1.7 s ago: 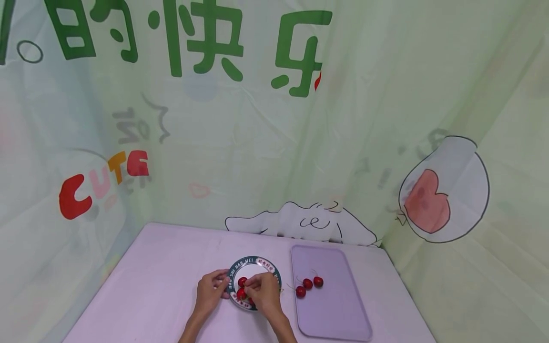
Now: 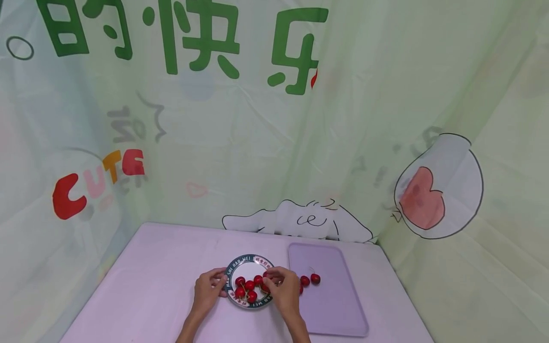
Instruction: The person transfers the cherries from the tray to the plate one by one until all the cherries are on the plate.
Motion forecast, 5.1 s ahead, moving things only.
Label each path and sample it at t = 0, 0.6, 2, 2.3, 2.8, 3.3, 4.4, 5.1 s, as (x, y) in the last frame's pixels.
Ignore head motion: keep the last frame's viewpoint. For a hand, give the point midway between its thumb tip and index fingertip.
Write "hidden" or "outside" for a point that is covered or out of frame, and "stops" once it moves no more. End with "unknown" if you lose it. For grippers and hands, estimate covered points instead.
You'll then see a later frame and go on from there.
red cherry with stem: (301, 290) hidden hidden hidden hidden hidden (290, 283) (286, 282)
right hand: (278, 274) (291, 273) (296, 279) (295, 279) (298, 278) (304, 274) (309, 272) (310, 274)

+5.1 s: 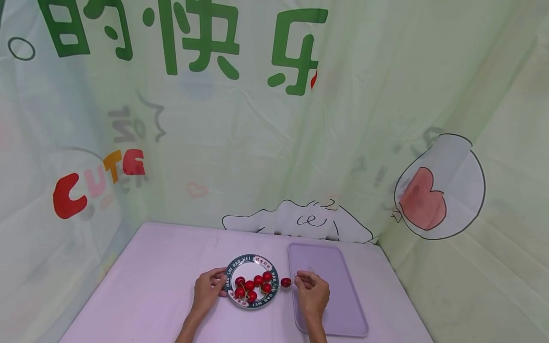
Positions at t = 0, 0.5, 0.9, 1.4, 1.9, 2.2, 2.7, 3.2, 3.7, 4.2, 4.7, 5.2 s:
red cherry with stem: (286, 282) (283, 281) (281, 280) (278, 281) (274, 280) (269, 281) (265, 283) (259, 284) (254, 288) stops
right hand: (310, 274) (309, 274) (307, 274) (304, 274) (300, 273) (295, 274) (288, 277) (282, 279) (278, 282) (275, 285) (275, 285) (279, 283)

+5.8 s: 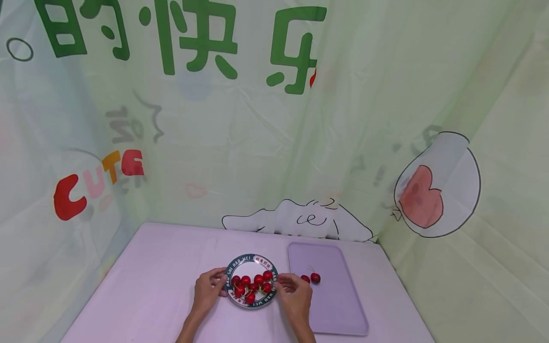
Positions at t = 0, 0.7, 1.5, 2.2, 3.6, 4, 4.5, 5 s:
red cherry with stem: (305, 279) hidden hidden hidden hidden (294, 273) (291, 269) (287, 272)
right hand: (290, 278) (302, 275) (309, 274) (307, 271) stops

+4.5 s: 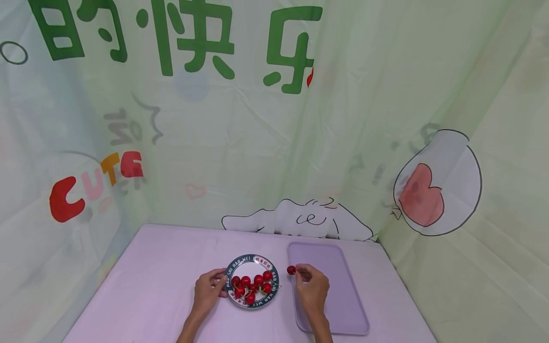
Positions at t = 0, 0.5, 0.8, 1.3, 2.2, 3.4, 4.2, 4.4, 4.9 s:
red cherry with stem: (291, 270) (287, 272) (286, 272) (285, 272) (282, 273) (275, 273) stops
right hand: (309, 268) (311, 270) (312, 270) (311, 271) (308, 271) (301, 271) (300, 271) stops

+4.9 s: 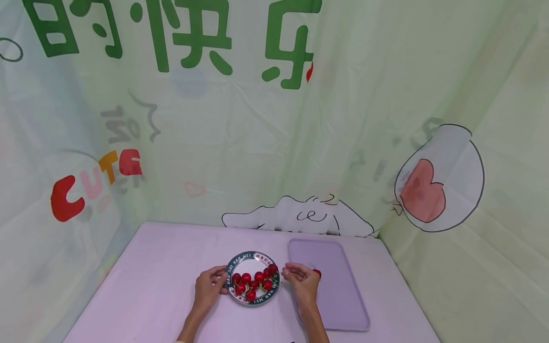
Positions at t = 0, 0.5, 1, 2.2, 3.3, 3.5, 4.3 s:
red cherry with stem: (273, 269) (271, 267) (268, 266) (261, 264) (258, 265) (257, 266) (254, 267)
right hand: (298, 266) (295, 266) (291, 265) (285, 262) (279, 262) (278, 262) (271, 265)

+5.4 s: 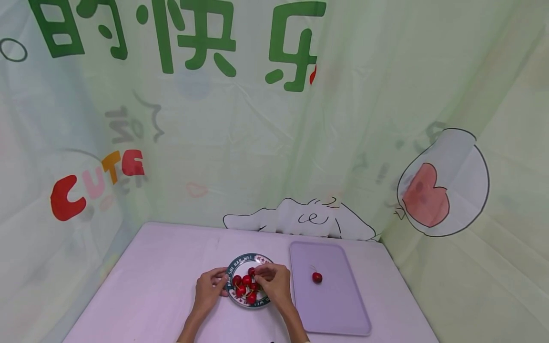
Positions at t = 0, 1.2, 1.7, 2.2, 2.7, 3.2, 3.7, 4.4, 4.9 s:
right hand: (268, 272) (281, 267) (289, 263) (298, 260) (307, 258) (313, 257) (318, 257) (320, 262) (321, 262)

